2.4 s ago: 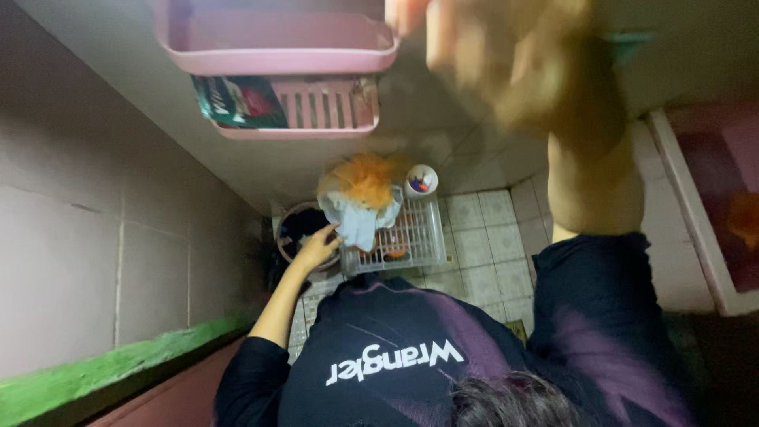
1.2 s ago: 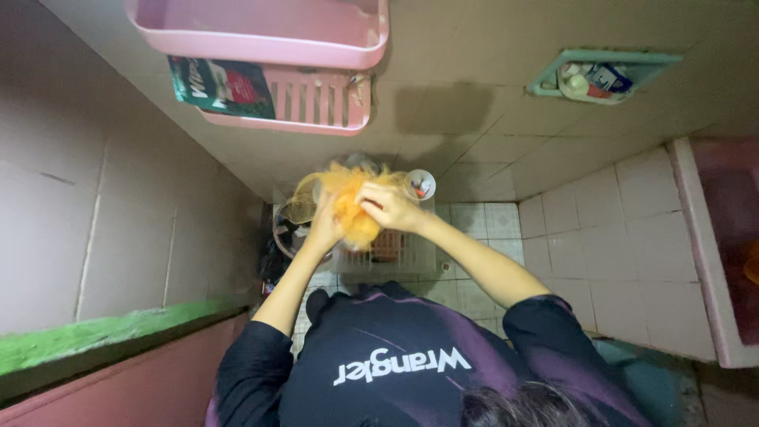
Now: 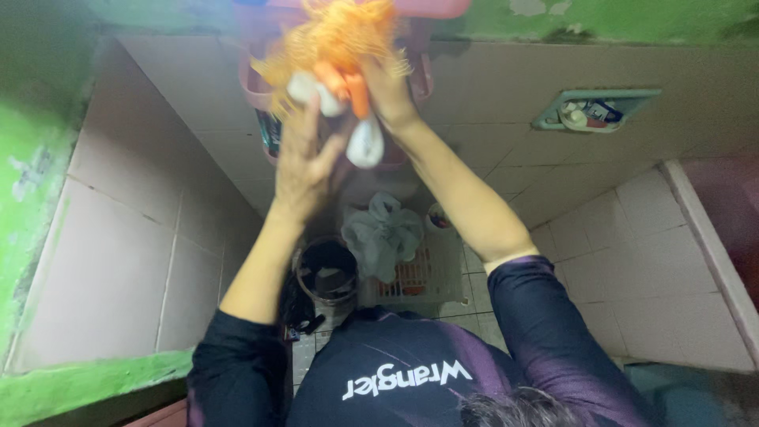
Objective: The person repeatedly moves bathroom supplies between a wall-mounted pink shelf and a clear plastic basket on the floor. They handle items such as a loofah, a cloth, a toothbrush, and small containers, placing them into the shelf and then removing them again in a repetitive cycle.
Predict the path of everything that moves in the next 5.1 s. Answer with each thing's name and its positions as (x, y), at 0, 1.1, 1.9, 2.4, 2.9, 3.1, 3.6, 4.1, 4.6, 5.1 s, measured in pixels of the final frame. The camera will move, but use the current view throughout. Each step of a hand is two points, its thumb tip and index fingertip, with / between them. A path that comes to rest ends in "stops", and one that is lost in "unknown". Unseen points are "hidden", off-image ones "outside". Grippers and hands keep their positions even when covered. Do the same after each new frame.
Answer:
orange mesh loofah: (332, 50) (285, 78) stops
light blue mesh cloth: (382, 237) (382, 237) (370, 238) (372, 227) (376, 225) (382, 207) (386, 208) (378, 240) (390, 158) (367, 176)
left hand: (350, 152)/(349, 116) (330, 173)/(320, 145) (377, 277)/(367, 243) (386, 239)/(388, 236) (368, 245)/(363, 231) (356, 219)/(360, 215) (382, 261)/(372, 222) (376, 237)/(381, 224) (398, 254)/(399, 237) (374, 212)/(365, 178)
right hand: (359, 51)/(352, 33) (393, 218)/(385, 204) (376, 237)/(374, 234) (385, 255)/(379, 231) (395, 217)/(383, 210) (405, 210)/(400, 182) (397, 201)/(386, 189) (390, 244)/(378, 210) (407, 176)/(405, 160) (403, 161)/(401, 129)

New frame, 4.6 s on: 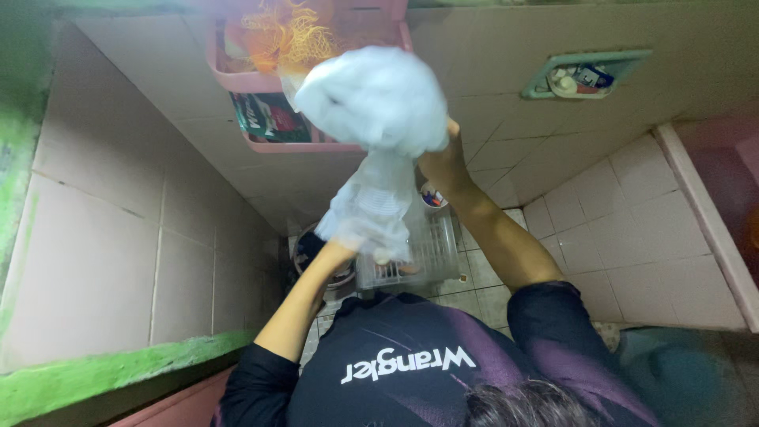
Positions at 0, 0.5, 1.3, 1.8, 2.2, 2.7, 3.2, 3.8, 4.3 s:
light blue mesh cloth: (374, 130) (347, 151) (328, 8) (332, 17) (367, 55) (349, 42) stops
small yellow-green box: (380, 228) (380, 228) (380, 228) (380, 228) (380, 228) (380, 228) (375, 222) (378, 224) (348, 148)
left hand: (389, 231)/(390, 214) (358, 189)/(347, 154) (349, 45)/(351, 35) (345, 79)/(333, 37) (320, 63)/(323, 57) (331, 209)/(332, 183) (345, 286)/(341, 266) (338, 283)/(335, 263) (335, 282)/(332, 262)
right hand: (392, 149)/(389, 132) (386, 133)/(381, 98) (366, 62)/(331, 32) (355, 39)/(351, 33) (411, 56)/(404, 39) (391, 218)/(382, 208) (383, 232)/(377, 222) (379, 230)/(376, 226) (362, 155)/(358, 141)

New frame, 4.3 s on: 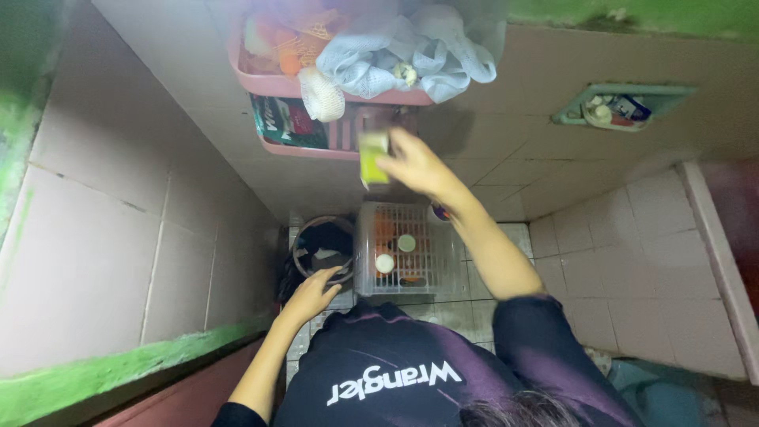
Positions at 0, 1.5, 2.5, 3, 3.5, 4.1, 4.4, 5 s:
light blue mesh cloth: (403, 57) (403, 57) (403, 57) (403, 57) (403, 57) (403, 57) (403, 57) (375, 58)
small yellow-green box: (374, 159) (339, 130) stops
small white-lidded jar: (407, 243) (397, 246) (367, 132) stops
left hand: (339, 287)/(338, 265) (348, 299)/(344, 278) (333, 301)/(332, 280) (331, 302)/(330, 281) (355, 290)/(352, 269) (332, 266)/(329, 246) (324, 196)/(319, 163) (319, 95)/(295, 36)
right hand: (383, 164)/(380, 147) (388, 251)/(384, 238) (373, 257)/(366, 240) (381, 262)/(374, 250) (397, 252)/(390, 235) (400, 201)/(393, 194) (399, 121)/(391, 105) (430, 32)/outside

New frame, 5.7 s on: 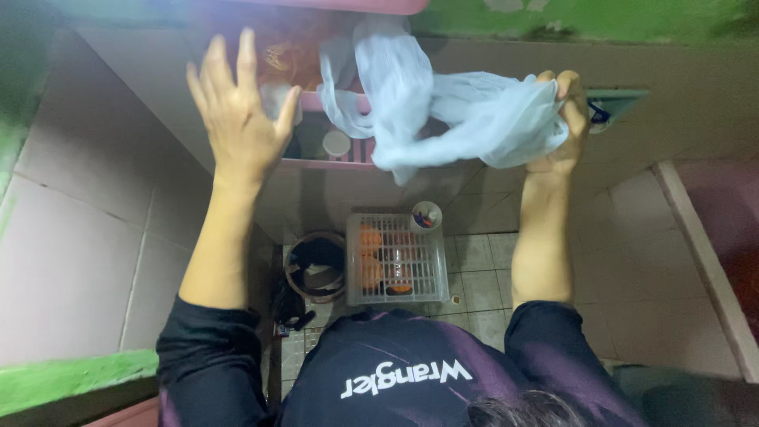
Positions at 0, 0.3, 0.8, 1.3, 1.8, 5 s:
orange mesh loofah: (282, 57) (294, 49) (284, 64) (306, 154) (398, 227) (394, 239)
light blue mesh cloth: (445, 109) (460, 178) (394, 237) (366, 255) stops
left hand: (296, 93)/(243, 36) (291, 82)/(255, 55) (260, 79)/(253, 58) (300, 181)/(280, 177) (373, 272)/(375, 241) (356, 281)/(355, 249)
right hand: (549, 99)/(550, 100) (522, 135)/(516, 140) (406, 219)/(400, 213) (402, 234)/(379, 212) (405, 236)/(402, 208) (464, 70)/(416, 21)

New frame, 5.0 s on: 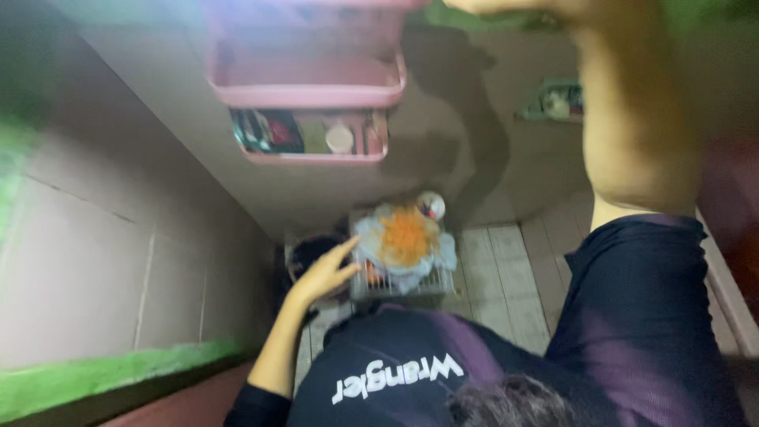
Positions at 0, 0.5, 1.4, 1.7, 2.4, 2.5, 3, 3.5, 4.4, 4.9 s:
small yellow-green box: (313, 136) (313, 136) hidden hidden (311, 132) (312, 131) (321, 136) (417, 267) (418, 279) (418, 279)
small white-lidded jar: (340, 139) (340, 139) (324, 141) (327, 141) (295, 246) (294, 251) (311, 246) (359, 285) (365, 280) (368, 278)
green and white toothbrushes: hidden (392, 237) (402, 261) stops
left hand: (358, 271)/(356, 241) (361, 285)/(359, 260) (318, 131)/(313, 128) (330, 133)/(323, 124) (306, 247)/(303, 238) (305, 250)/(303, 242) (315, 251)/(313, 240) (355, 287)/(356, 278) (392, 251)/(384, 224) (383, 238)/(386, 229)
right hand: (460, 55)/(409, 6) (396, 247)/(378, 228) (402, 262)/(397, 244) (404, 244)/(402, 227) (308, 147)/(319, 132) (308, 143)/(318, 133) (335, 134)/(332, 137) (410, 257)/(407, 248) (420, 280)/(417, 254) (420, 284)/(415, 257)

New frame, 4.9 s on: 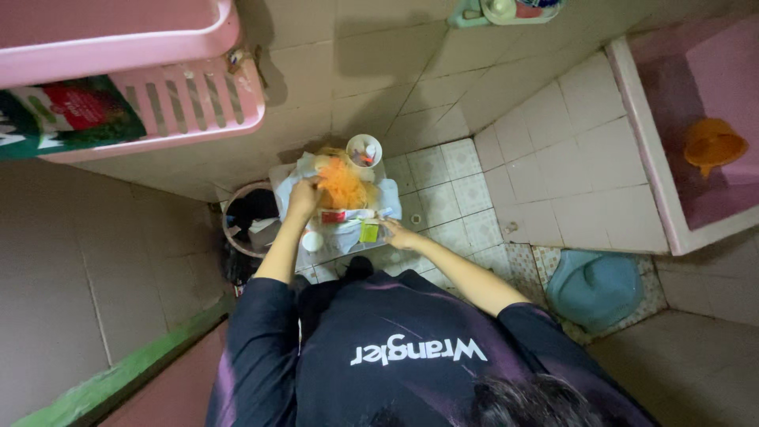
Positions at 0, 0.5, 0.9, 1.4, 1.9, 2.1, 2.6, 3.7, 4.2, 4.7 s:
orange mesh loofah: (342, 184) (323, 180) (315, 172) (307, 171) (287, 199) (211, 130) (132, 120) (115, 122) stops
red and white toothpaste tube: (344, 216) (344, 216) (344, 216) (344, 216) (344, 216) (344, 216) (344, 216) (338, 220) outside outside
left hand: (321, 189)/(323, 178) (299, 174)/(300, 167) (285, 164)/(289, 158) (268, 156)/(272, 146) (274, 191)/(267, 165) (208, 201)/(142, 164) (220, 138)/(198, 104) (216, 214)/(203, 188) (218, 234)/(205, 207) (207, 243)/(196, 215)
right hand: (368, 238)/(359, 209) (363, 220)/(358, 201) (360, 231)/(353, 205) (346, 224)/(345, 199) (315, 154)/(289, 139) (255, 99)/(239, 65) (255, 106)/(241, 79) (350, 207)/(347, 202) outside outside

